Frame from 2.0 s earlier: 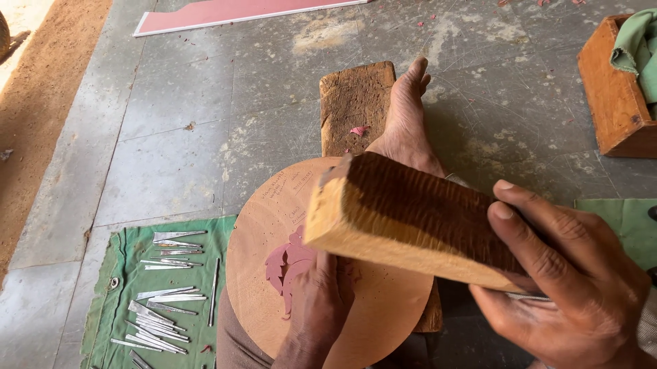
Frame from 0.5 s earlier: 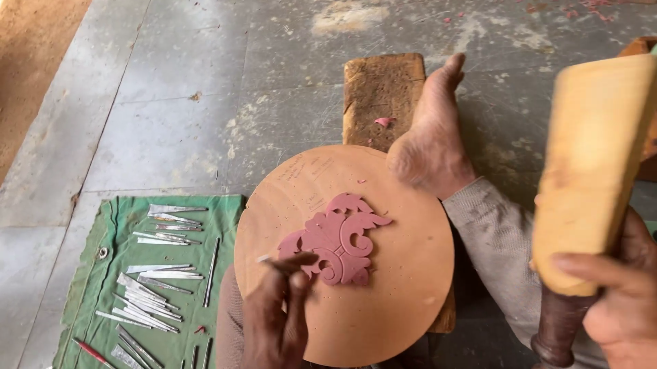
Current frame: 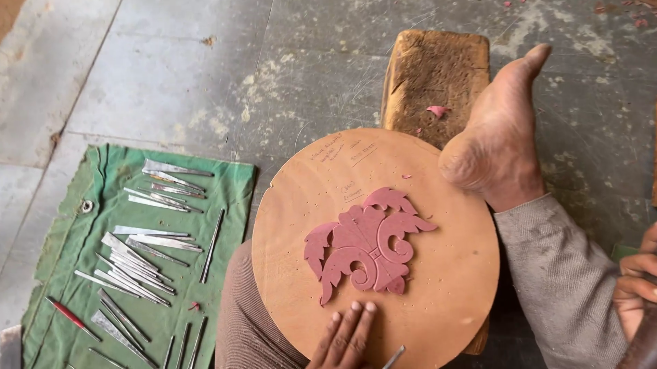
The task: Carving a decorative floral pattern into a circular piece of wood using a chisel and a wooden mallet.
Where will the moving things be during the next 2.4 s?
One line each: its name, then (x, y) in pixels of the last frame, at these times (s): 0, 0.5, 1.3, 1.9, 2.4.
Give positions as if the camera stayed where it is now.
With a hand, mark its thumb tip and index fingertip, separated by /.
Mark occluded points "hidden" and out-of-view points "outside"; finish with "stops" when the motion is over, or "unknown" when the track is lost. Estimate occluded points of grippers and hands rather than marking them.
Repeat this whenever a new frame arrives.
wooden mallet: (645, 343) (655, 331) outside outside outside
round wooden board: (375, 251) (383, 248) (401, 242) stops
pink floral carving: (364, 244) (375, 243) (393, 241) (404, 235) (404, 235)
thin steel chisel: (392, 360) (338, 306) (247, 215) hidden hidden
right hand: (457, 161)/(532, 52) (433, 150)/(499, 64) (448, 124)/(532, 40) outside outside

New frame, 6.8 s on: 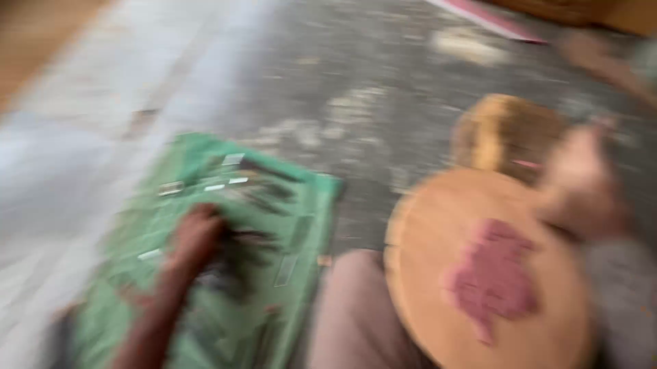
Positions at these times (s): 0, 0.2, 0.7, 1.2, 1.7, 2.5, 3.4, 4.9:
flat steel chisel: hidden (242, 229) (367, 269) (436, 296) (517, 277) hidden hidden (517, 255)
left hand: (220, 232)/(222, 229) (212, 225)/(224, 223) (389, 275)/(381, 260) (464, 303)/(451, 293) (533, 301)/(528, 281) (533, 316)/(535, 312) (502, 306)/(510, 293) (519, 286)/(519, 269)
right hand: outside/(656, 243) outside outside outside outside outside outside outside

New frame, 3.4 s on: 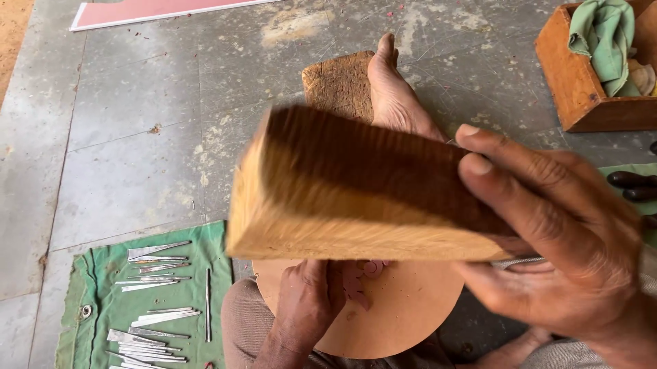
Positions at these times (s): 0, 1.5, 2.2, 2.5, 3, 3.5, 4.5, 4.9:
wooden mallet: (375, 195) (429, 203) (422, 197) (449, 198) (397, 183) (323, 186) (346, 190) (291, 144)
flat steel chisel: hidden (316, 225) (347, 224) (278, 253) (300, 241) hidden hidden hidden
left hand: (335, 268)/(331, 256) (330, 248)/(322, 236) (326, 253)/(335, 235) (305, 237)/(300, 241) (328, 224)/(321, 231) (336, 225)/(331, 234) (322, 245)/(320, 248) (324, 241)/(322, 249)
right hand: (439, 247)/(474, 164) (479, 265)/(474, 181) (468, 265)/(470, 177) (494, 265)/(503, 175) (460, 237)/(445, 154) (385, 183)/(347, 160) (432, 205)/(397, 160) (428, 217)/(416, 98)

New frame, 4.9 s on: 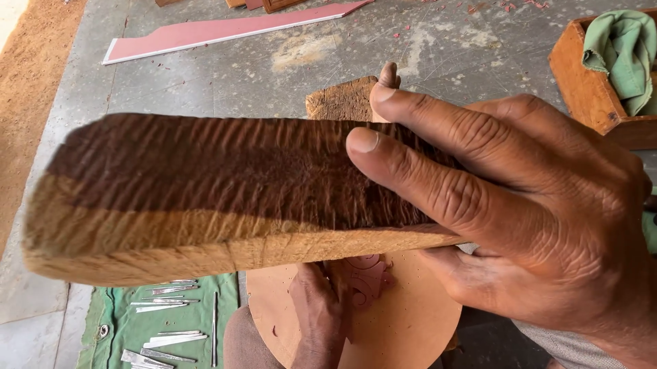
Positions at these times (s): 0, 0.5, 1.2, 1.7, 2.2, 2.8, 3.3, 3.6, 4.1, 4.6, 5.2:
wooden mallet: (257, 195) (331, 217) (288, 158) (335, 190) (441, 194) (477, 219) (490, 222) (487, 214) (404, 218) (505, 151) (433, 207)
flat steel chisel: hidden hidden (326, 241) (322, 226) (327, 200) (346, 232) (350, 223) (354, 229) (381, 249) (363, 235) (361, 230)
left hand: (328, 264)/(326, 273) (337, 249)/(337, 251) (331, 240)/(326, 248) (331, 233)/(322, 225) (340, 230)/(331, 223) (337, 248)/(351, 232) (346, 251)/(353, 241) (342, 256)/(363, 234) (335, 268)/(381, 245) (340, 260)/(360, 229) (347, 259)/(355, 243)
right hand: (405, 259)/(366, 156) (408, 217)/(359, 198) (378, 212)/(387, 145) (402, 228)/(388, 156) (480, 265)/(479, 167) (518, 291)/(522, 197) (515, 293)/(519, 190) (515, 284)/(523, 181) (472, 279)/(446, 204) (525, 267)/(510, 216) (481, 288)/(468, 192)

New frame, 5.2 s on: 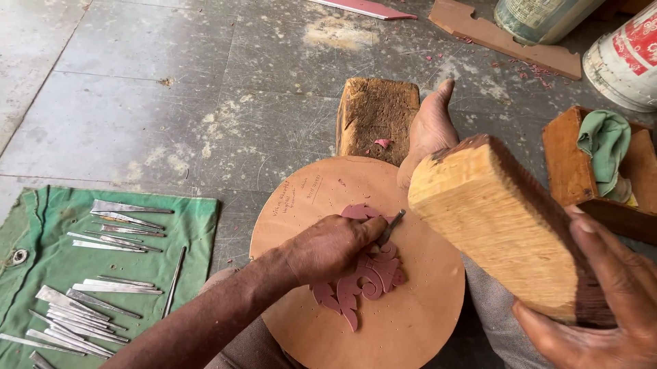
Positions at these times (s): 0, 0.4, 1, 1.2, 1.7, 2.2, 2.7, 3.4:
wooden mallet: (503, 225) (457, 242) (572, 218) (459, 248) (563, 251) (532, 248) (469, 236) (549, 221)
flat steel chisel: (390, 228) (394, 235) (399, 246) (388, 235) (356, 205) (377, 230) (391, 248) (398, 240)
left hand: (367, 252)/(378, 238) (362, 297)/(393, 265) (364, 298)/(383, 248) (361, 313)/(387, 261) (361, 243)/(363, 229) (365, 268)/(368, 243) (359, 309)/(378, 249) (369, 284)/(378, 250)
right hand: (518, 310)/(569, 222) (513, 312)/(519, 264) (554, 288)/(516, 264) (506, 320)/(528, 260) (522, 321)/(572, 252) (539, 316)/(560, 263) (500, 312)/(532, 235) (522, 312)/(576, 232)

